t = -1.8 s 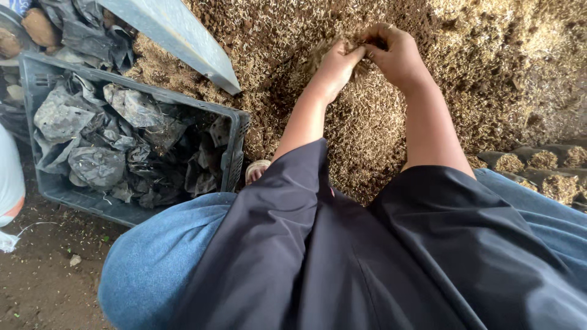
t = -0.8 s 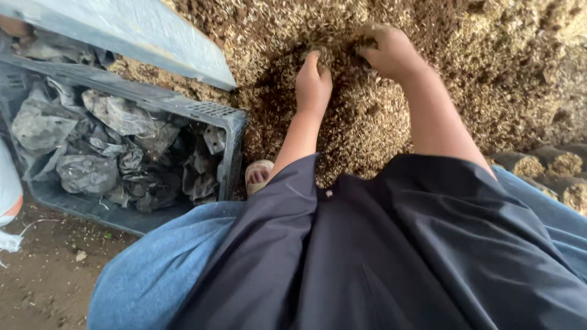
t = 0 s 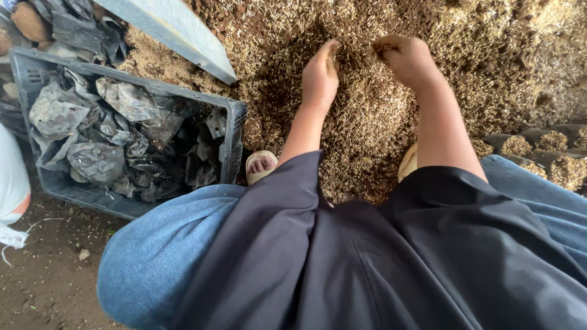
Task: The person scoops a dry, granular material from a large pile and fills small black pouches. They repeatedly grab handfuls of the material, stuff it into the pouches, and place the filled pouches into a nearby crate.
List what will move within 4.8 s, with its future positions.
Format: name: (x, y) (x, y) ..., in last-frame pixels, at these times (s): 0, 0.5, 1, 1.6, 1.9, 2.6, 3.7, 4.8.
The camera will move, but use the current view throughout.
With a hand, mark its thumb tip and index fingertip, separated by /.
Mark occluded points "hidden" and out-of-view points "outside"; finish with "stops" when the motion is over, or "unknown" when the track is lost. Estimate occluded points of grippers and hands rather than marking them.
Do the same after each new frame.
left hand: (335, 60)/(335, 45) (306, 68)/(278, 76) (321, 67)/(318, 77) (330, 56)/(318, 44) (313, 86)/(286, 89) (333, 65)/(320, 67) (327, 96)/(306, 105) (335, 111)/(314, 126)
right hand: (384, 57)/(376, 52) (376, 36)/(389, 48) (376, 15)/(373, 24) (398, 30)/(410, 25) (403, 62)/(413, 80) (408, 51)/(398, 52) (369, 87)/(376, 99) (351, 111)/(371, 124)

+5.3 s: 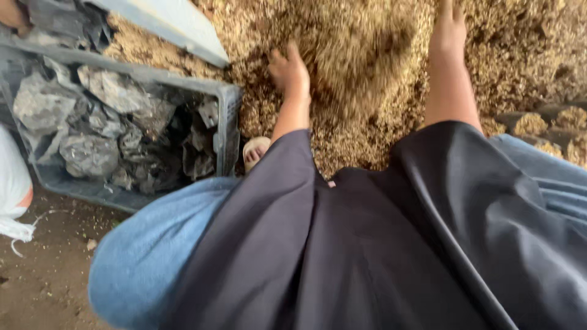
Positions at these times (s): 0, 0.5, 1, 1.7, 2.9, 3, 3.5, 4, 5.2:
left hand: (292, 40)/(274, 47) (301, 60)/(283, 60) (314, 36)/(311, 37) (318, 39)/(290, 46) (360, 11)/(355, 13) (368, 13)/(352, 10) (355, 48)/(324, 22) (325, 74)/(302, 81) (330, 52)/(315, 41)
right hand: (409, 8)/(428, 2) (401, 27)/(410, 34) (420, 1)/(417, 8) (380, 8)/(407, 13) (366, 20)/(364, 22) (368, 13)/(366, 14) (361, 20)/(357, 1) (362, 69)/(394, 74) (376, 31)/(402, 11)

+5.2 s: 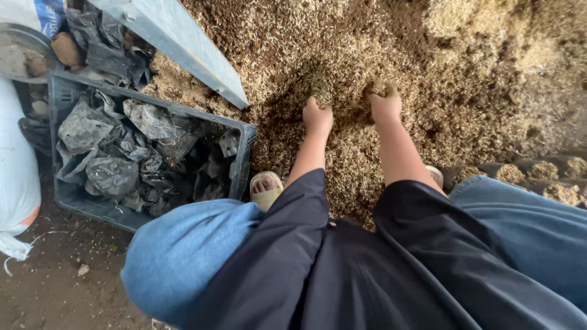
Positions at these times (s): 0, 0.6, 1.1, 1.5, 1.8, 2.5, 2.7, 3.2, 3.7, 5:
left hand: (329, 107)/(316, 98) (342, 83)/(329, 75) (321, 129)/(315, 132) (321, 171)/(322, 166) (318, 122)/(323, 114) (313, 97)/(307, 104) (309, 98)/(293, 102) (320, 102)/(294, 104) (326, 110)/(322, 101) (326, 98)/(325, 83)
right hand: (367, 95)/(386, 83) (387, 54)/(383, 49) (358, 132)/(351, 129) (350, 182)/(342, 171) (368, 127)/(358, 123) (324, 101)/(339, 85) (371, 79)/(375, 78) (384, 81)/(401, 94) (367, 85)/(387, 89) (369, 86)/(364, 71)

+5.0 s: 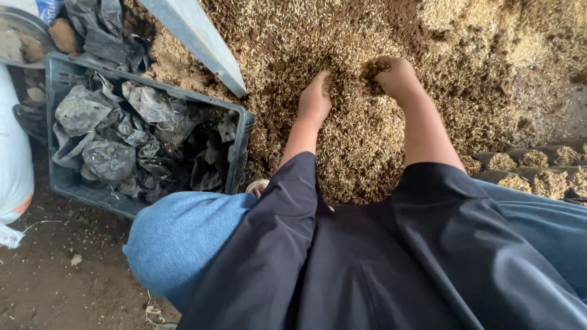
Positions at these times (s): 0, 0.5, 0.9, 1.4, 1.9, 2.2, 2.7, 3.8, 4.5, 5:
small black plastic pouch: (175, 129) (175, 129) (175, 129) (175, 129) (175, 129) (175, 129) (132, 160) (264, 99) (370, 97) (358, 110)
left hand: (328, 94)/(328, 79) (324, 77)/(319, 77) (286, 47)/(297, 30) outside (204, 106)/(198, 102) (175, 153)/(173, 155) (167, 158)/(169, 157) (252, 96)/(254, 94) (345, 90)/(341, 91) (333, 102)/(335, 104)
right hand: (371, 81)/(367, 66) (345, 89)/(343, 86) (302, 196)/(309, 186) (319, 130)/(314, 118) (236, 92)/(232, 88) (165, 139)/(156, 140) (161, 142)/(159, 140) (288, 68)/(288, 73) (386, 82)/(390, 83) (362, 95)/(360, 98)

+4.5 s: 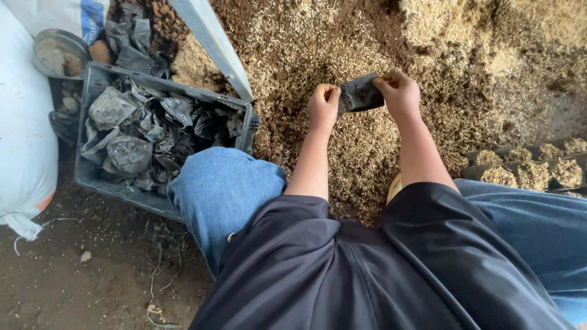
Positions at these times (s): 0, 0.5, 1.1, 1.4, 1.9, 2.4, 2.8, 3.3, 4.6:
small black plastic pouch: (361, 93) (350, 104) (347, 100) (351, 98) (361, 94) (346, 106) (345, 116) (350, 105) (325, 79)
left hand: (339, 90)/(335, 91) (328, 102)/(330, 104) (332, 95)/(332, 99) (338, 100)/(337, 97) (348, 112)/(349, 108) (331, 84)/(332, 93) (332, 103)/(332, 105) (335, 98)/(334, 96) (306, 76)/(306, 67)
right hand: (377, 82)/(381, 82) (354, 93)/(352, 96) (351, 91)/(348, 95) (363, 79)/(351, 87) (379, 75)/(362, 78) (343, 123)/(337, 114) (343, 139)/(342, 131) (373, 83)/(355, 92) (331, 132)/(336, 99)

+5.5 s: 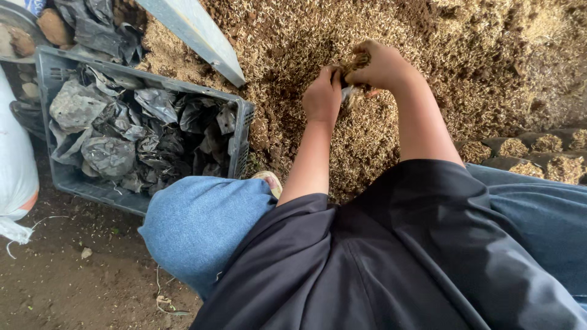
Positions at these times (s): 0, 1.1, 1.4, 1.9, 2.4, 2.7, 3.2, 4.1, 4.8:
left hand: (336, 74)/(333, 74) (337, 75)/(328, 79) (345, 93)/(326, 104) (340, 107)/(342, 115) (340, 103)/(340, 114) (339, 105)/(339, 115) (332, 82)/(327, 85) (328, 76)/(317, 91) (333, 94)/(331, 101)
right hand: (349, 81)/(358, 49) (356, 130)/(364, 90) (373, 92)/(376, 82) (356, 83)/(358, 64) (353, 54)/(365, 45) (338, 76)/(341, 42) (342, 63)/(350, 49) (372, 101)/(362, 70) (357, 78)/(351, 65)

